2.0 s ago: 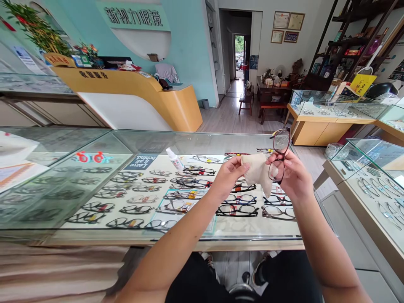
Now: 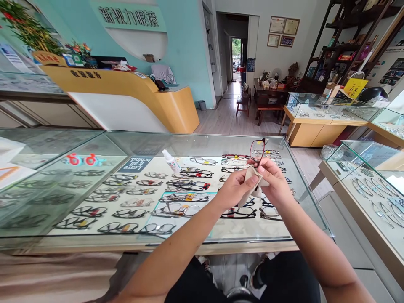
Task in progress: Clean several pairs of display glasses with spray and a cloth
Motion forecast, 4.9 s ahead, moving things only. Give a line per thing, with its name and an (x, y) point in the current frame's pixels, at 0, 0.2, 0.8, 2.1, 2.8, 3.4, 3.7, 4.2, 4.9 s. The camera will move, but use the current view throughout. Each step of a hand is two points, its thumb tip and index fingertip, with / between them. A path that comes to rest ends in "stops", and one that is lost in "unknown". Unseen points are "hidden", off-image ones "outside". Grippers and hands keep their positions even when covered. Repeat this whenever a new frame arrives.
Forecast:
dark red framed glasses: (256, 165) (257, 166) (292, 88) (274, 106) (286, 104) (297, 100) (273, 118) (260, 126) (252, 123)
beige cleaning cloth: (251, 183) (253, 180) (284, 122) (269, 128) (274, 129) (267, 139) (246, 128) (236, 126) (239, 122)
left hand: (263, 176)/(255, 184) (264, 180)/(257, 184) (308, 94)/(291, 115) (276, 110)/(276, 119) (293, 115)/(284, 119) (270, 103)/(280, 120) (231, 74)/(252, 97) (228, 81)/(239, 104) (235, 81)/(247, 98)
right hand: (257, 166)/(258, 168) (258, 167)/(258, 169) (292, 81)/(288, 106) (276, 106)/(278, 118) (286, 99)/(283, 117) (310, 87)/(297, 106) (279, 107)/(273, 122) (260, 119)/(260, 133) (250, 117)/(250, 128)

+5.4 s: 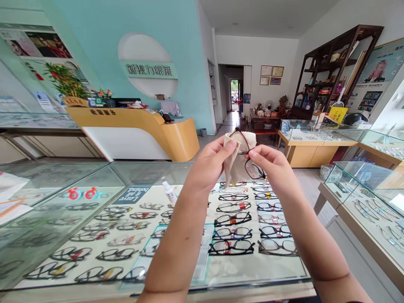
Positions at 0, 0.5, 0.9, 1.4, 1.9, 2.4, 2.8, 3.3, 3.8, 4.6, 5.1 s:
dark red framed glasses: (247, 155) (247, 156) (246, 155) (248, 159) (246, 161) (246, 159) (250, 155) (248, 160) (249, 161) (245, 164) (258, 151)
beige cleaning cloth: (237, 155) (238, 154) (239, 148) (240, 156) (235, 166) (238, 162) (245, 156) (240, 165) (239, 168) (239, 168) (244, 156)
left hand: (242, 138)/(244, 145) (252, 149)/(245, 144) (256, 146)/(247, 142) (260, 158)/(244, 148) (257, 144)/(242, 153) (242, 135)/(246, 143) (260, 148)/(246, 148) (262, 156)/(242, 157) (243, 138)/(235, 160) (245, 136)/(233, 158) (246, 139)/(246, 137)
right hand: (245, 151)/(247, 159) (245, 151)/(249, 162) (248, 148)/(250, 161) (247, 155)/(246, 166) (246, 158)/(240, 176) (247, 153)/(242, 170) (251, 147)/(249, 164) (249, 155)/(243, 172) (248, 157)/(245, 174) (243, 160)/(240, 174) (257, 142)/(253, 158)

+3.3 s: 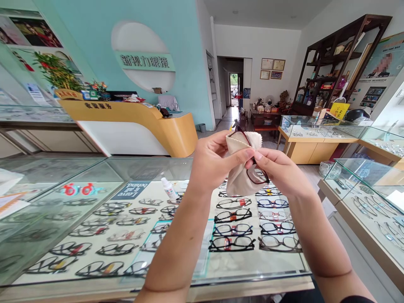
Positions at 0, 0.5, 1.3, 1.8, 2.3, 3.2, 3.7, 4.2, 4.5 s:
dark red framed glasses: (251, 157) (252, 158) (247, 161) (261, 147) (261, 148) (271, 137) (266, 141) (270, 138) (271, 138)
beige cleaning cloth: (242, 162) (241, 165) (241, 165) (246, 153) (244, 154) (256, 162) (253, 164) (258, 164) (254, 161)
left hand: (265, 152)/(244, 153) (246, 133)/(236, 156) (248, 130)/(234, 155) (249, 134)/(248, 132) (248, 128)/(235, 145) (261, 142)/(250, 139) (255, 135)/(247, 141) (260, 144)/(252, 140) (259, 140)/(243, 150)
right hand: (251, 151)/(245, 169) (250, 153)/(247, 171) (245, 156)/(242, 171) (260, 137)/(255, 154) (262, 139)/(257, 156) (277, 130)/(264, 144) (271, 134)/(259, 149) (275, 129)/(264, 145) (276, 127)/(264, 144)

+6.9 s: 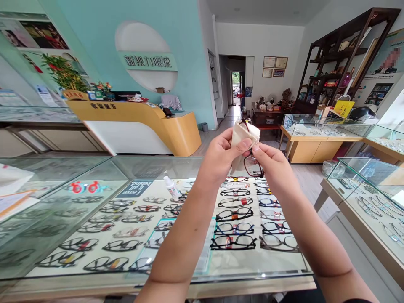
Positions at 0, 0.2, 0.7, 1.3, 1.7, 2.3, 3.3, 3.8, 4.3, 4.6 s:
dark red framed glasses: (250, 152) (249, 153) (250, 154) (275, 135) (270, 153) (273, 154) (262, 126) (262, 126) (259, 129) (261, 130)
beige cleaning cloth: (244, 140) (241, 144) (240, 147) (249, 159) (227, 147) (231, 152) (213, 142) (215, 144) (219, 145) (220, 147)
left hand: (258, 138)/(248, 136) (257, 136)/(247, 138) (240, 125)/(240, 141) (249, 133)/(248, 148) (253, 151)/(244, 128) (266, 161)/(253, 127) (243, 135)/(223, 114) (246, 136)/(228, 118) (252, 138)/(233, 120) (251, 139)/(232, 117)
right hand: (247, 143)/(244, 156) (246, 146)/(243, 160) (247, 146)/(243, 160) (277, 127)/(270, 137) (270, 144)/(267, 165) (287, 143)/(276, 156) (286, 137)/(295, 120) (288, 138)/(293, 120) (283, 141)/(286, 125) (281, 141)/(284, 127)

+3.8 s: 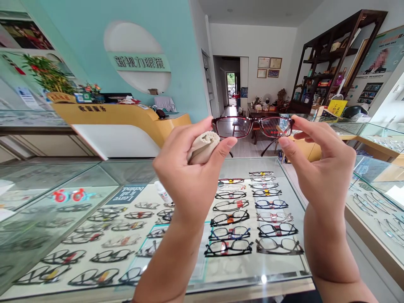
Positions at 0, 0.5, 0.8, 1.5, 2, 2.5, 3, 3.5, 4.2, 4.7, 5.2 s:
dark red framed glasses: (254, 127) (251, 130) (253, 130) (249, 127) (249, 127) (246, 126) (248, 126) (248, 126) (245, 125) (248, 129) (252, 130)
beige cleaning cloth: (203, 147) (208, 148) (209, 150) (208, 143) (214, 149) (212, 147) (211, 143) (211, 143) (208, 146) (212, 152) (213, 153)
left hand: (237, 138)/(217, 119) (243, 140)/(222, 121) (242, 140)/(221, 117) (240, 137)/(211, 111) (248, 140)/(207, 117) (245, 141)/(202, 116) (241, 139)/(207, 112) (238, 137)/(209, 115) (239, 136)/(203, 116) (249, 141)/(205, 116) (249, 143)/(208, 114)
right hand: (281, 138)/(285, 120) (277, 141)/(279, 125) (275, 142)/(277, 127) (274, 141)/(284, 122) (276, 141)/(284, 115) (279, 141)/(283, 118) (293, 134)/(288, 123) (298, 133)/(288, 124) (289, 132)/(281, 128) (291, 129)/(283, 138) (299, 127)/(293, 128)

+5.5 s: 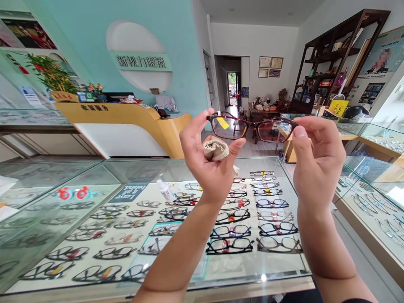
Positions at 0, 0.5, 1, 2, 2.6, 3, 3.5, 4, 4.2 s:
dark red framed glasses: (251, 128) (253, 128) (257, 130) (255, 133) (274, 169) (271, 172) (282, 140) (263, 144) (256, 141)
beige cleaning cloth: (216, 151) (220, 149) (222, 150) (217, 154) (233, 190) (229, 178) (224, 163) (244, 168) (245, 166)
left hand: (247, 143)/(211, 112) (249, 145)/(213, 115) (249, 145)/(216, 116) (247, 142)/(212, 121) (254, 145)/(257, 148) unknown
right hand: (297, 128)/(293, 125) (298, 127)/(291, 127) (301, 127)/(291, 127) (298, 126)/(286, 131) (262, 169)/(253, 147) (260, 170)/(256, 158) (269, 157)/(285, 158) (273, 155)/(274, 157) (269, 154)/(266, 157)

